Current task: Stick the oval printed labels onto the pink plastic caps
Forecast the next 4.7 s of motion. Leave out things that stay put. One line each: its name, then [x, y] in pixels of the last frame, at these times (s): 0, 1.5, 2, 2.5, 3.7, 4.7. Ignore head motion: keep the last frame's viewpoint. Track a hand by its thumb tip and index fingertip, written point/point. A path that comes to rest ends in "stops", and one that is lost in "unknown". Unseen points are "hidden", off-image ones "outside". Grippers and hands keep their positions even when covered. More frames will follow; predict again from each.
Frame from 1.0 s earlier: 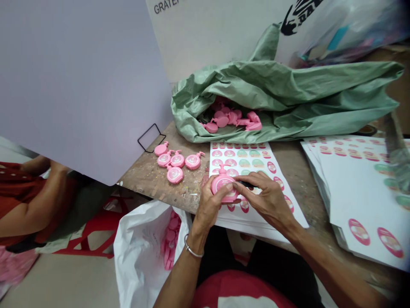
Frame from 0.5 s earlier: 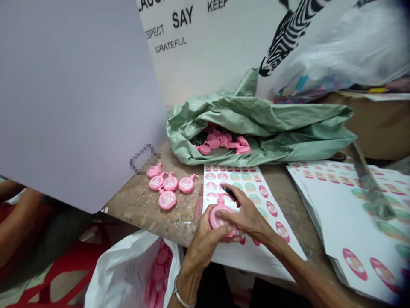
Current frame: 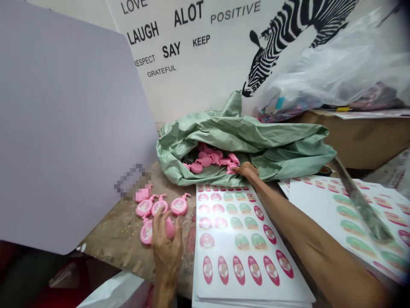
pink plastic cap: [233, 169] [192, 240] [203, 222] [205, 226] [197, 247] [204, 273]
small black tweezers: hidden [220, 235] [222, 239] [239, 231] [244, 230] [247, 239]
oval printed label: hidden hidden [219, 226] [215, 227] [220, 227] [226, 238]
left hand: [176, 219]/[171, 210] [196, 227]/[195, 220] [209, 216]/[204, 211] [198, 207]/[207, 209] [199, 227]/[205, 224] [215, 255]/[216, 249]
right hand: [230, 164]/[239, 168] [219, 235]/[220, 236] [217, 239]/[220, 240] [226, 233]/[224, 225] [231, 230]/[229, 224] [230, 242]/[235, 243]

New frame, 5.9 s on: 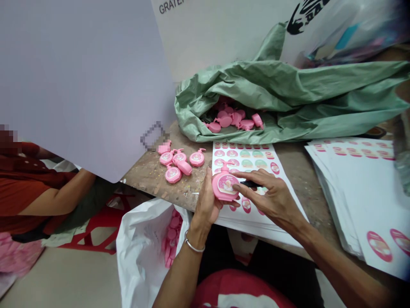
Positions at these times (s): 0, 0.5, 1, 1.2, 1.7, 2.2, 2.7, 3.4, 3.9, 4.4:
pink plastic cap: [225, 186] [224, 185] [224, 186] [224, 185] [223, 185] [223, 185] [227, 184] [175, 157] stops
small black tweezers: [249, 184] [247, 183] [246, 183] [246, 183] [245, 184] [241, 182] [237, 166] [263, 124] hidden hidden
oval printed label: [227, 184] [225, 183] [225, 184] [224, 184] [224, 184] [223, 184] [227, 183] [194, 167] [175, 157] [175, 157]
left hand: [210, 168]/[232, 175] [209, 167]/[232, 173] [208, 168]/[230, 171] [208, 168]/[229, 171] [207, 166]/[230, 171] [213, 169]/[224, 170] [236, 189]/[228, 174] [191, 151]/[182, 145] [233, 170]/[235, 171] [237, 170]/[239, 176]
right hand: [235, 186]/[232, 175] [233, 186]/[231, 175] [231, 185]/[230, 175] [231, 185]/[230, 175] [231, 185]/[230, 175] [227, 185]/[231, 170] [223, 182]/[232, 155] [262, 125]/[264, 127] [262, 119]/[274, 120] unknown

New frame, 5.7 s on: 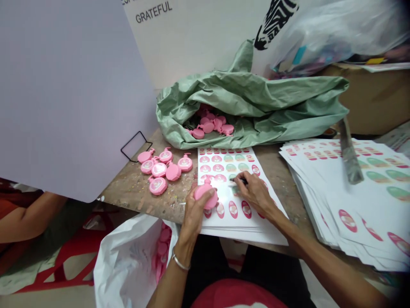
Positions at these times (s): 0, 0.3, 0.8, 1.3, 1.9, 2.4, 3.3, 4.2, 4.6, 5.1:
pink plastic cap: [206, 196] [212, 185] [213, 184] [210, 182] [215, 181] [215, 181] hidden [215, 180] [214, 180] [216, 185]
small black tweezers: [237, 181] [234, 175] [234, 177] [246, 167] [240, 180] [239, 180] [239, 179] [239, 180] [239, 179] [230, 165]
oval printed label: [220, 179] [220, 179] [220, 179] [225, 167] [216, 179] [216, 179] [215, 179] [215, 178] [215, 178] [218, 184]
left hand: [214, 189]/[212, 187] [216, 174]/[216, 175] [215, 174]/[217, 176] [208, 172]/[213, 173] [198, 170]/[215, 170] [197, 170]/[215, 170] unknown
right hand: [235, 179]/[237, 182] [232, 174]/[231, 174] [230, 177]/[232, 178] [232, 167]/[235, 167] [225, 179]/[224, 174] [225, 179]/[223, 173] [225, 178]/[223, 173] [224, 178]/[223, 173] [224, 177]/[223, 173] [217, 177]/[224, 156]

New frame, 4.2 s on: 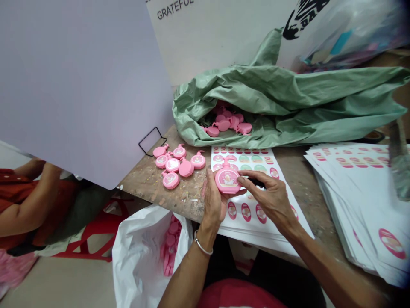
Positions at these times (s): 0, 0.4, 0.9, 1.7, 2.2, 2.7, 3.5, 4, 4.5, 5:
pink plastic cap: [228, 180] [228, 179] [230, 185] [171, 164] stops
pink plastic cap: [245, 128] [245, 128] [245, 128] [240, 135] [223, 192] [212, 184] [214, 186] [215, 182] [217, 184] [218, 184]
small black tweezers: [255, 181] [255, 181] [246, 165] [262, 134] [238, 163] [233, 173] [230, 172] [246, 172] [245, 179] [244, 179]
oval printed label: hidden hidden hidden hidden hidden [218, 167] [216, 172] [221, 172] [218, 183] [217, 182]
left hand: [210, 167]/[228, 167] [227, 171]/[232, 168] [243, 192]/[233, 174] [220, 165]/[214, 154] [226, 187]/[228, 180] [214, 174]/[215, 175] [216, 177]/[217, 175] [203, 170]/[215, 170] [201, 169]/[221, 174] [201, 169]/[220, 171]
right hand: [239, 179]/[238, 173] [239, 178]/[238, 173] [232, 176]/[240, 156] [248, 138]/[248, 145] [231, 170]/[241, 178] [231, 172]/[231, 174] [221, 173]/[228, 175] [232, 172]/[229, 168] [228, 181]/[226, 176] [228, 181]/[226, 175]

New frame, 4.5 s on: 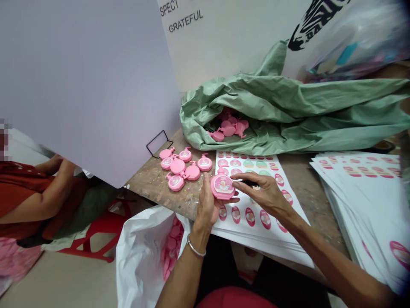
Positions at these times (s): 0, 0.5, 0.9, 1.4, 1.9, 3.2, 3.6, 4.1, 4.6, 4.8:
left hand: [206, 171]/[226, 177] [207, 171]/[225, 174] [206, 170]/[224, 173] [208, 168]/[226, 172] [211, 169]/[226, 171] [217, 170]/[231, 173] [212, 170]/[230, 175] stops
right hand: [233, 184]/[231, 178] [233, 183]/[231, 178] [233, 183]/[231, 177] [233, 181]/[231, 177] [233, 182]/[231, 177] [230, 186]/[240, 190] stops

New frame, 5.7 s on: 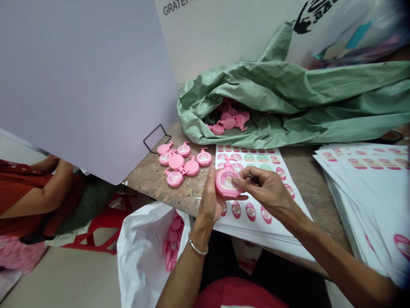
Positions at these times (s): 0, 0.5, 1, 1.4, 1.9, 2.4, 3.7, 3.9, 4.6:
pink plastic cap: [228, 182] [230, 182] [229, 182] [228, 182] [228, 186] [225, 186] [194, 143] stops
pink plastic cap: [241, 121] [241, 121] [241, 121] [241, 121] [241, 121] [241, 121] [238, 145] [228, 174] [232, 169]
small black tweezers: [252, 180] [254, 179] [254, 180] [253, 179] [273, 163] [273, 158] [262, 126] [247, 151] [255, 161]
right hand: [232, 180]/[240, 184] [232, 181]/[242, 185] [233, 182]/[244, 188] [233, 179]/[240, 186] [259, 161]/[255, 153] [255, 155]/[259, 150] [249, 128]/[253, 141] [236, 154]/[240, 165] [251, 161]/[251, 163]

